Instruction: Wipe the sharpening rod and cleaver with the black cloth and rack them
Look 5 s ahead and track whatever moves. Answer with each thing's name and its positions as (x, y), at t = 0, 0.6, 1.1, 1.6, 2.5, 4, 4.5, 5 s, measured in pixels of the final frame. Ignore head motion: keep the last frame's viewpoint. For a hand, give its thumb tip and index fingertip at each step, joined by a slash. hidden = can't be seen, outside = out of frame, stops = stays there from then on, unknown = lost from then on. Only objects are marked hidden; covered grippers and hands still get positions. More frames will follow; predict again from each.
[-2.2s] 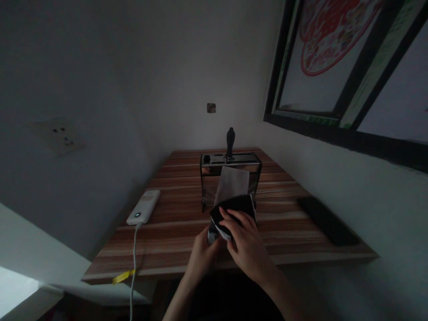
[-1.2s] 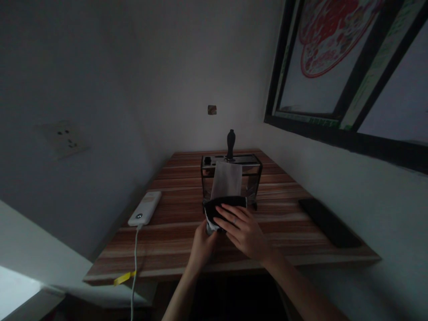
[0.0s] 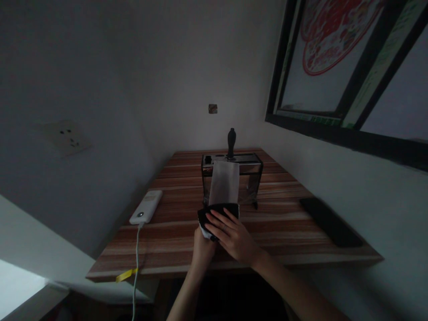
black cloth with white edge: (218, 219) (219, 216) (224, 191) (228, 167) (221, 217) (226, 185) (228, 167) (227, 183)
left hand: (217, 231)/(217, 225) (218, 230)/(218, 222) (219, 223)/(218, 217) (219, 222)/(219, 222) (218, 230)/(218, 220) (218, 223)/(218, 219) stops
right hand: (217, 237)/(205, 225) (215, 233)/(202, 219) (222, 204)/(209, 190) (222, 178)/(214, 161) (220, 232)/(205, 215) (221, 198)/(210, 183) (220, 179)/(213, 163) (220, 196)/(211, 180)

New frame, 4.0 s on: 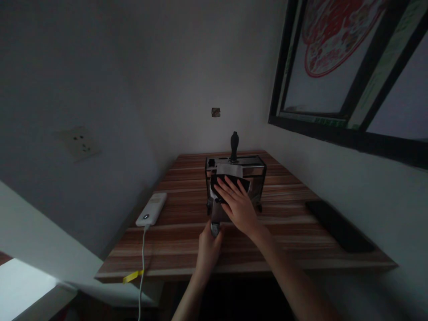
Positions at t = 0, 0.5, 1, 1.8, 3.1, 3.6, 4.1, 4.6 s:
black cloth with white edge: (229, 188) (231, 170) (231, 186) (226, 224) (231, 180) (231, 170) (230, 198) (226, 226)
right hand: (225, 201)/(213, 186) (223, 181)/(217, 166) (224, 198)/(215, 183) (225, 241)/(210, 223) (224, 193)/(216, 175) (223, 182)/(217, 165) (225, 212)/(215, 194) (223, 242)/(211, 222)

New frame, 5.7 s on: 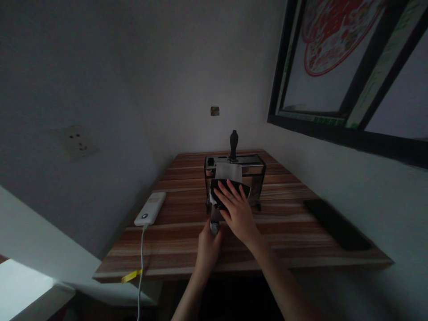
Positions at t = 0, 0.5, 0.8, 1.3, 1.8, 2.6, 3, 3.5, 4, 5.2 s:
black cloth with white edge: (229, 194) (230, 171) (230, 175) (227, 212) (228, 205) (229, 195) (230, 173) (231, 173) (228, 210) (229, 203)
right hand: (224, 207)/(213, 190) (223, 182)/(214, 166) (223, 187)/(214, 171) (222, 227)/(209, 210) unknown

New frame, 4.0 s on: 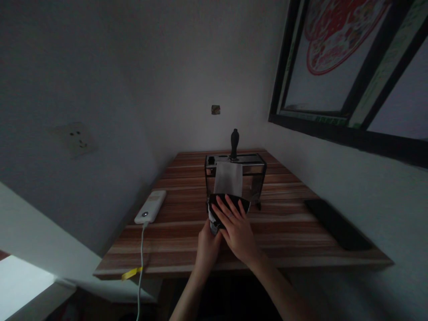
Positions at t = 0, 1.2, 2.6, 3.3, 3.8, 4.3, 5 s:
black cloth with white edge: (229, 209) (230, 202) (230, 197) (227, 225) (228, 211) (232, 180) (232, 178)
right hand: (223, 224)/(212, 206) (225, 215)/(214, 198) (224, 210)/(214, 193) (224, 240)/(211, 221) (224, 225)/(212, 207) (225, 192)/(216, 176) (223, 190)/(216, 173)

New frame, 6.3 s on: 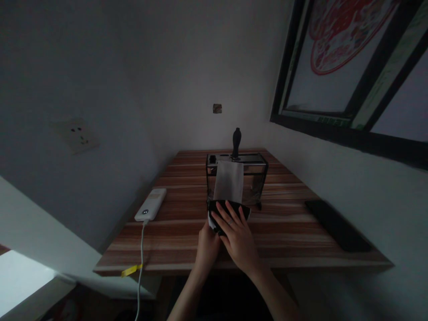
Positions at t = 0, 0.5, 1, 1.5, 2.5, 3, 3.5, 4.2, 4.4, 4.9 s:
black cloth with white edge: (228, 216) (232, 193) (233, 167) (233, 177) (227, 221) (231, 199) (233, 169) (232, 184) (231, 199) (227, 221)
right hand: (225, 231)/(210, 213) (227, 204)/(214, 189) (225, 178)/(216, 163) (225, 189)/(216, 173) (226, 236)/(211, 217) (227, 213)/(214, 196) (225, 180)/(217, 165) (227, 197)/(216, 181) (227, 212)/(213, 196) (225, 237)/(211, 218)

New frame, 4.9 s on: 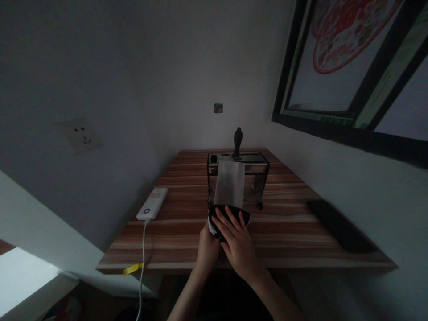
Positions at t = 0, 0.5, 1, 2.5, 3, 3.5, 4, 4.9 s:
steel cleaver: (229, 192) (229, 192) (229, 191) (229, 191) (228, 192) (228, 192) (219, 191) (244, 192)
black cloth with white edge: (228, 221) (229, 217) (232, 190) (227, 217) (226, 224) (245, 230) (242, 229) (222, 233)
left hand: (222, 229)/(222, 219) (223, 227)/(222, 216) (222, 224)/(222, 220) (222, 230)/(223, 220) (222, 229)/(223, 223) (223, 225)/(223, 228) (218, 227)/(216, 228) (232, 244)/(229, 229)
right hand: (226, 237)/(212, 218) (226, 231)/(211, 214) (228, 202)/(216, 186) (225, 232)/(210, 215) (227, 240)/(212, 221) (249, 244)/(242, 226) (246, 240)/(239, 222) (244, 248)/(237, 234)

